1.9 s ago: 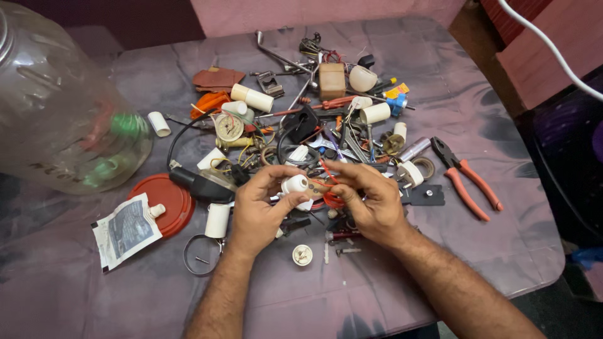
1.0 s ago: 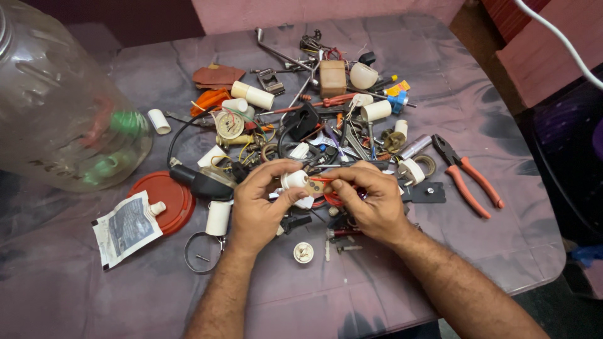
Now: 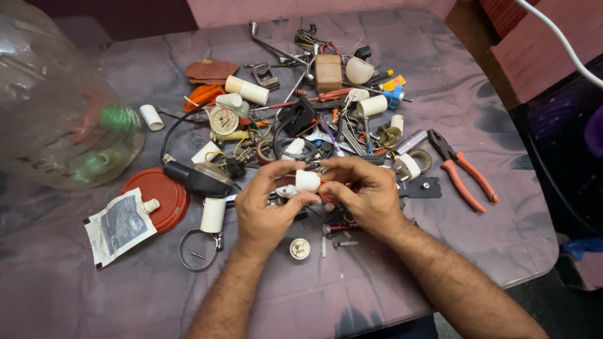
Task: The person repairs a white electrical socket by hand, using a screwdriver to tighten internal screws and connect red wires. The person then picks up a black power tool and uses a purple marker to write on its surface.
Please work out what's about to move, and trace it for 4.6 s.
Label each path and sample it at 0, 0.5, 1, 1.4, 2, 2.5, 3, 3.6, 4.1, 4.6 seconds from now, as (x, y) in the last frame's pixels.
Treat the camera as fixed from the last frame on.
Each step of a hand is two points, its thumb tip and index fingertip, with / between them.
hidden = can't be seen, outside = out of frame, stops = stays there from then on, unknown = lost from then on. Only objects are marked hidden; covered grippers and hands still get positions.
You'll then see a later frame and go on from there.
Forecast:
white plastic socket cap: (307, 181) (316, 186) (324, 171) (307, 160) (303, 151) (310, 153) (319, 150) (320, 143) (313, 146) (314, 148)
coil of red wire: (329, 196) (340, 193) (320, 186) (315, 178) (315, 168) (315, 172) (323, 168) (319, 159) (317, 162) (318, 165)
round cream bulb adapter base: (300, 249) (300, 249) (300, 249) (300, 249) (300, 249) hidden hidden (303, 191) (301, 192) (303, 197)
cream bulb adapter cap: hidden hidden hidden (334, 189) (340, 185) (298, 268) (318, 219) (330, 195) (344, 182) (315, 192)
left hand: (316, 196)/(293, 165) (302, 188)/(300, 174) (281, 174)/(273, 172) (256, 160)/(252, 162) (261, 163)/(257, 157) (273, 166)/(271, 167) (290, 166)/(289, 167) (294, 164)/(300, 167) (285, 164)/(290, 165) (288, 166)/(291, 169)
right hand: (327, 184)/(324, 163) (319, 197)/(315, 172) (327, 194)/(318, 159) (362, 143)/(360, 130) (342, 194)/(333, 173) (297, 271)/(287, 263) (323, 231)/(314, 214) (305, 202)/(315, 187) (327, 205)/(327, 164) (328, 202)/(319, 181)

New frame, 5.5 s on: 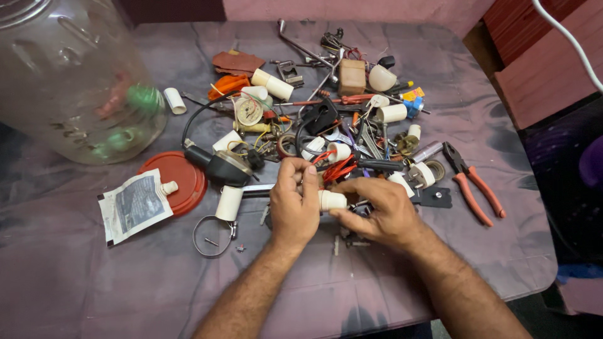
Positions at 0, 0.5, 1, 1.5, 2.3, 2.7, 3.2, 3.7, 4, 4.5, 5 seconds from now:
white plastic socket cap: (339, 153) (338, 152) (333, 152) (344, 160) (360, 173) (363, 178) (370, 177) hidden hidden hidden hidden
coil of red wire: (338, 169) (338, 171) (334, 171) (338, 184) (339, 181) (341, 184) (349, 180) (347, 195) (351, 200) (358, 217) (351, 212)
white electrical socket body: (303, 183) (303, 183) (303, 183) (303, 183) (303, 183) (304, 186) (311, 183) (340, 178) (360, 178) (358, 173) (337, 165)
round cream bulb adapter base: (322, 201) (323, 201) (378, 148) (378, 153) stops
cream bulb adapter cap: (336, 201) (338, 203) (397, 150) (392, 151) stops
left hand: (311, 168)/(311, 168) (310, 167)/(308, 168) (302, 162)/(303, 163) (336, 184)/(333, 174) (296, 194)/(296, 163) (286, 189)/(294, 163) (293, 184)/(294, 161) (309, 176)/(307, 149) (315, 179)/(325, 163) (318, 178)/(331, 160) (300, 169)/(310, 152)
right hand: (338, 214)/(338, 191) (335, 217)/(335, 190) (394, 158)/(398, 140) (346, 194)/(347, 173) (379, 165)/(374, 156) (385, 168)/(388, 160) (394, 169)/(399, 161) (375, 186)/(382, 178) (364, 199)/(376, 197) (362, 199)/(371, 192) (356, 188)/(364, 180)

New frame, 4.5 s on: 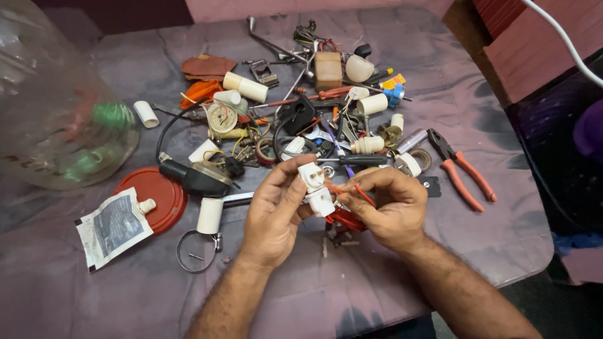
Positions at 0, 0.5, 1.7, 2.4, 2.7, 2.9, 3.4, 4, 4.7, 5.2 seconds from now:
white plastic socket cap: hidden hidden hidden (280, 189) (277, 196) (274, 195) (296, 202) (298, 211) (291, 295) (285, 308)
coil of red wire: (345, 218) (338, 212) (326, 201) (274, 199) (274, 207) (270, 204) (289, 208) (291, 217) (287, 301) (284, 312)
white electrical socket body: (317, 189) (294, 181) (343, 159) (267, 158) (276, 156) (272, 151) (279, 140) (266, 165) (253, 316) outside
small black screwdriver with yellow cap: (381, 75) (381, 75) (381, 75) (381, 75) (381, 75) (381, 75) (371, 110) (353, 171) (310, 172) (267, 192)
black and white switch block: hidden hidden hidden hidden hidden hidden hidden hidden (271, 223) (250, 218)
left hand: (298, 181)/(311, 160) (279, 174)/(289, 154) (320, 191)/(319, 182) (232, 151)/(241, 143) (233, 151)/(243, 148) (233, 148)/(242, 144) (265, 154)/(268, 152) (260, 170)/(256, 160) (245, 263)/(251, 250) (240, 271)/(243, 259)
right hand: (347, 198)/(356, 190) (341, 186)/(348, 177) (331, 194)/(325, 180) (399, 117)/(399, 108) (352, 171)/(346, 141) (372, 148)/(370, 124) (381, 75)/(383, 67) (370, 181)/(367, 169) (320, 177)/(316, 175) (275, 193)/(273, 197)

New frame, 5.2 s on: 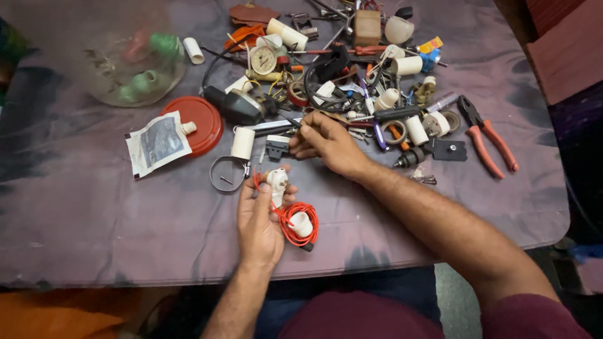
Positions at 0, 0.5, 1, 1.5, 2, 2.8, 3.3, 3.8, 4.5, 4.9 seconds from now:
white plastic socket cap: (301, 223) (316, 219) (323, 222) (323, 224) (324, 223) (325, 223) (330, 222) (332, 220) stops
coil of red wire: (300, 226) (313, 216) (320, 218) (321, 218) (322, 217) (322, 213) (320, 216) (324, 211) (324, 211) (334, 195)
white electrical socket body: (277, 186) (289, 184) (299, 186) (299, 186) (300, 186) (303, 187) (315, 196) stops
small black screwdriver with yellow cap: (296, 124) (335, 189) (336, 191) (334, 190) (334, 189) (346, 184) (352, 202) (358, 203) (359, 206) (342, 211)
left hand: (266, 185)/(269, 176) (279, 187)/(280, 175) (288, 188)/(290, 176) (292, 191)/(290, 180) (293, 191)/(291, 180) (295, 193)/(294, 183) (306, 203)/(306, 191) stops
right hand: (303, 127)/(300, 132) (335, 192)/(336, 180) (339, 196)/(340, 186) (340, 198)/(343, 188) (339, 193)/(339, 184) (343, 189)/(346, 181) (332, 201)/(331, 195) (333, 204)/(329, 198) (334, 205)/(330, 197) (348, 214)/(341, 210)

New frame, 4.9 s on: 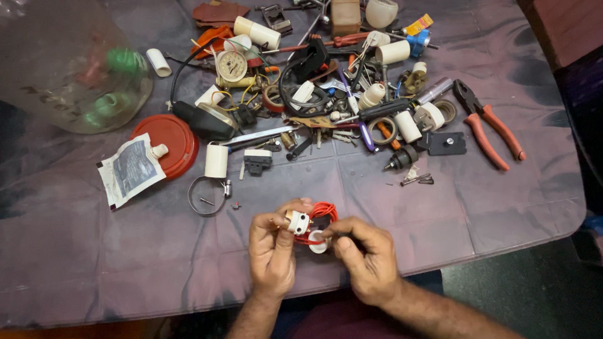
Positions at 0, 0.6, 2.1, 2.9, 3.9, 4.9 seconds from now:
white electrical socket body: (298, 222) (298, 221) (296, 220) (297, 218) (288, 212) (290, 213)
small black screwdriver with yellow cap: (330, 235) (319, 235) (319, 231) (321, 227) (316, 224) (336, 230)
left hand: (288, 227)/(287, 221) (288, 226)/(286, 219) (287, 225)/(287, 219) (290, 225)/(286, 217) (283, 219)/(277, 210) (283, 220)/(280, 212)
right hand: (337, 238)/(329, 233) (324, 241)/(318, 231) (321, 239)/(317, 223) (321, 237)/(325, 220) (321, 226)/(319, 218) (318, 232)/(320, 223)

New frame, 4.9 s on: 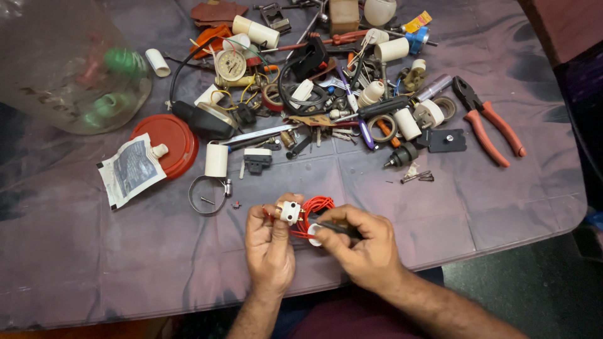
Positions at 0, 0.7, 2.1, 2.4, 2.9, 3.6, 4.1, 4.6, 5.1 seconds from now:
white electrical socket body: (290, 212) (300, 218) (297, 216) (297, 217) (297, 217) (277, 202) (282, 198) stops
small black screwdriver with yellow cap: (336, 228) (333, 226) (335, 224) (336, 225) (334, 226) (345, 182) (345, 187) stops
left hand: (283, 218)/(280, 210) (290, 223)/(288, 217) (289, 222)/(285, 216) (289, 222)/(285, 216) (288, 224)/(285, 216) (271, 213)/(267, 200) (277, 207)/(275, 195) (275, 217)/(281, 196) (281, 204)/(279, 196)
right hand: (319, 230)/(320, 222) (315, 228)/(311, 227) (314, 229)/(311, 223) (313, 230)/(312, 223) (312, 230)/(311, 221) (346, 186)/(348, 178) (293, 241)/(293, 220) (302, 221)/(299, 208) (320, 222)/(316, 213)

